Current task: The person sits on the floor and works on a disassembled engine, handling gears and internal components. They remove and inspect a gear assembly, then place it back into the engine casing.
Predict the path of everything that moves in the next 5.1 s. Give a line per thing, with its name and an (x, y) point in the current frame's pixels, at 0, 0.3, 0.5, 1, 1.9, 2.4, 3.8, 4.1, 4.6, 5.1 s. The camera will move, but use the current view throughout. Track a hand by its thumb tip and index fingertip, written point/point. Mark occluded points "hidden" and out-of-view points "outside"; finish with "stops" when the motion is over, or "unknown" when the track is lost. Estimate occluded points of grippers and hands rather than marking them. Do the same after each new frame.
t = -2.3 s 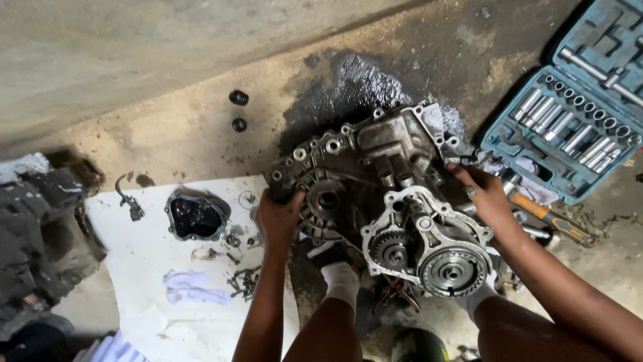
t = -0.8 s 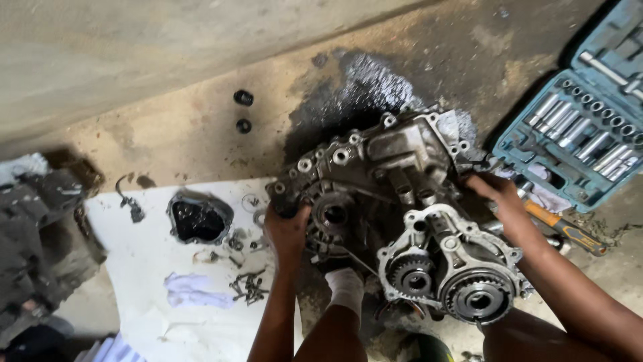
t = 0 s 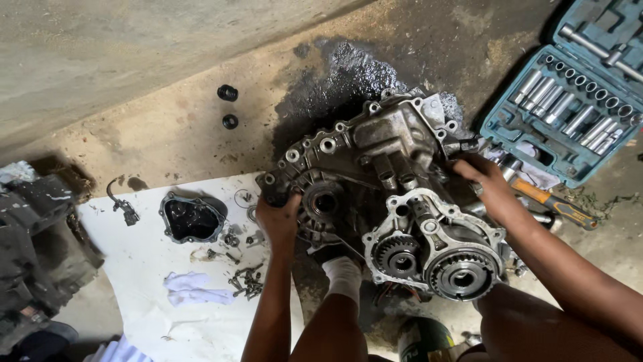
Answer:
right hand: (459, 161)/(451, 159) (462, 158)/(454, 156) (469, 159)/(461, 158) (472, 158)/(464, 158) (461, 163)/(457, 165) (459, 157)/(453, 156) (450, 152)/(452, 151) (450, 151)/(445, 155) (454, 153)/(451, 166) (451, 152)/(455, 176)

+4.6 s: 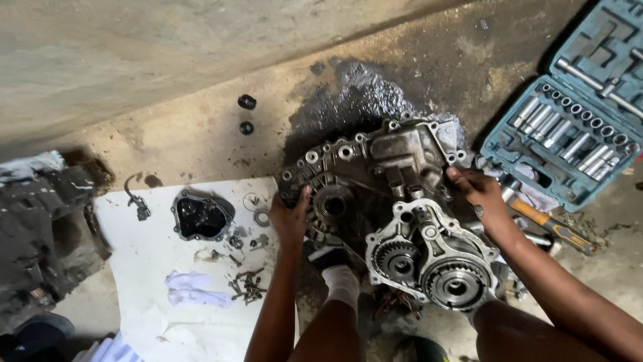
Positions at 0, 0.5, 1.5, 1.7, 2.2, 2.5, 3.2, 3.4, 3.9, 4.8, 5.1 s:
left hand: (310, 194)/(296, 195) (308, 197)/(294, 205) (307, 193)/(294, 198) (309, 192)/(295, 196) (298, 187)/(298, 201) (295, 185)/(297, 207) (295, 189)/(289, 186) (297, 189)/(300, 204) (294, 194)/(294, 194) (294, 185)/(295, 211) (290, 189)/(290, 217)
right hand: (454, 169)/(452, 183) (452, 168)/(455, 192) (453, 167)/(450, 187) (453, 169)/(450, 180) (446, 150)/(449, 171) (439, 146)/(442, 156) (439, 150)/(452, 183) (439, 146)/(456, 177) (438, 146)/(452, 175) (442, 153)/(451, 177) (434, 147)/(447, 172)

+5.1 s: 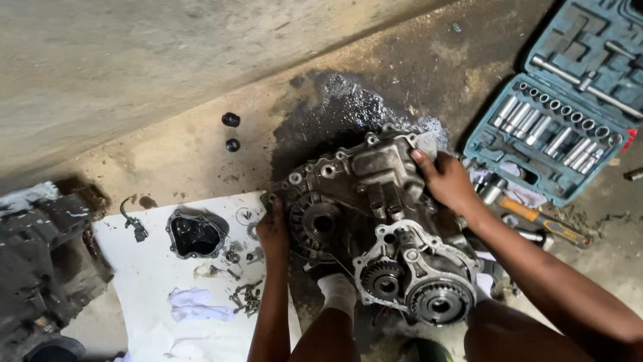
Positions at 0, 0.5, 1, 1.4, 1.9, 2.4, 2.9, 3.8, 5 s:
metal gearbox casing: (368, 219) (372, 214) (377, 208) (386, 204) (380, 208) (377, 213) (368, 212) (364, 201) (363, 203)
left hand: (279, 202)/(282, 230) (283, 191)/(285, 212) (283, 188)/(289, 197) (288, 183)/(290, 196) (287, 187)/(290, 196) (285, 192)/(281, 219) (281, 187)/(285, 210) (279, 185)/(284, 200) (274, 189)/(272, 215)
right hand: (416, 153)/(433, 175) (422, 151)/(437, 172) (437, 160)/(443, 172) (441, 153)/(449, 175) (440, 156)/(450, 175) (433, 164)/(448, 189) (433, 164)/(441, 188) (427, 159)/(427, 179) (422, 160)/(430, 186)

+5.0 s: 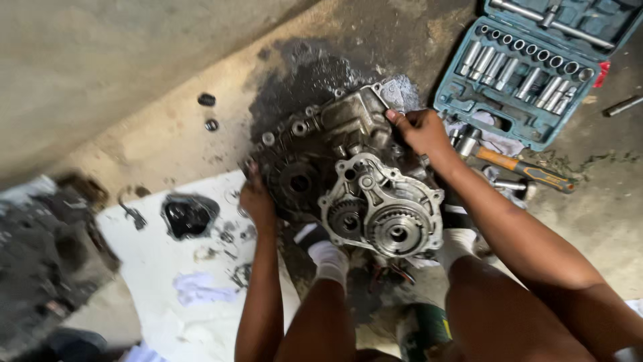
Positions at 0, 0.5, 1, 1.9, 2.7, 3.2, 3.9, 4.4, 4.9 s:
metal gearbox casing: (342, 169) (342, 174) (349, 177) (346, 178) (346, 178) (350, 178) (359, 179) (365, 179) (368, 177)
left hand: (254, 164)/(257, 191) (254, 172)/(263, 196) (259, 173)/(271, 200) (251, 164)/(262, 178) (250, 165)/(262, 189) (255, 174)/(269, 190) (258, 173)/(272, 185) (265, 172)/(274, 183) (268, 173)/(271, 182)
right hand: (393, 117)/(405, 145) (392, 117)/(406, 137) (399, 121)/(417, 149) (398, 124)/(412, 148) (398, 122)/(413, 143) (397, 123)/(410, 139) (406, 119)/(421, 137) (412, 116)/(434, 141) (411, 114)/(434, 140)

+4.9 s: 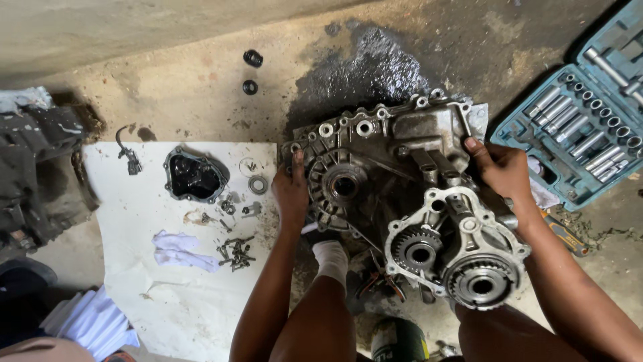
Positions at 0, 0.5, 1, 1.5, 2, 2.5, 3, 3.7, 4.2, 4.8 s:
metal gearbox casing: (404, 191) (400, 188) (403, 189) (400, 191) (392, 189) (395, 193) (388, 192) (388, 190) (389, 193) (394, 197)
left hand: (300, 157)/(296, 165) (299, 148)/(296, 157) (303, 155)/(299, 163) (298, 154)/(296, 163) (297, 143)/(299, 160) (298, 148)/(298, 156) (294, 142)/(294, 160) (293, 150)/(296, 159) (292, 155)/(293, 178) (297, 156)/(299, 167)
right hand: (470, 141)/(484, 174) (470, 147)/(473, 174) (473, 147)/(478, 172) (471, 148)/(476, 178) (469, 152)/(473, 177) (471, 151)/(471, 175) (468, 151)/(457, 168) (464, 150)/(459, 171) (464, 151)/(455, 173) (468, 152)/(462, 169)

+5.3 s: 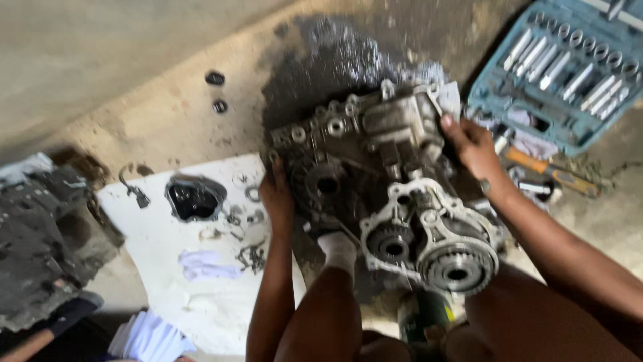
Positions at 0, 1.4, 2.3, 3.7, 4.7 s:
metal gearbox casing: (382, 179) (363, 168) (361, 166) (386, 156) (386, 159)
small dark steel gear: (391, 243) (391, 243) (391, 243) (391, 247) (512, 179)
left hand: (278, 160)/(282, 181) (258, 152)/(265, 174) (264, 154)/(272, 168) (291, 139)/(294, 154) (290, 146)/(293, 159)
right hand: (449, 122)/(447, 144) (419, 124)/(435, 147) (513, 152)/(523, 135) (396, 263)/(394, 212) (539, 185)/(521, 149)

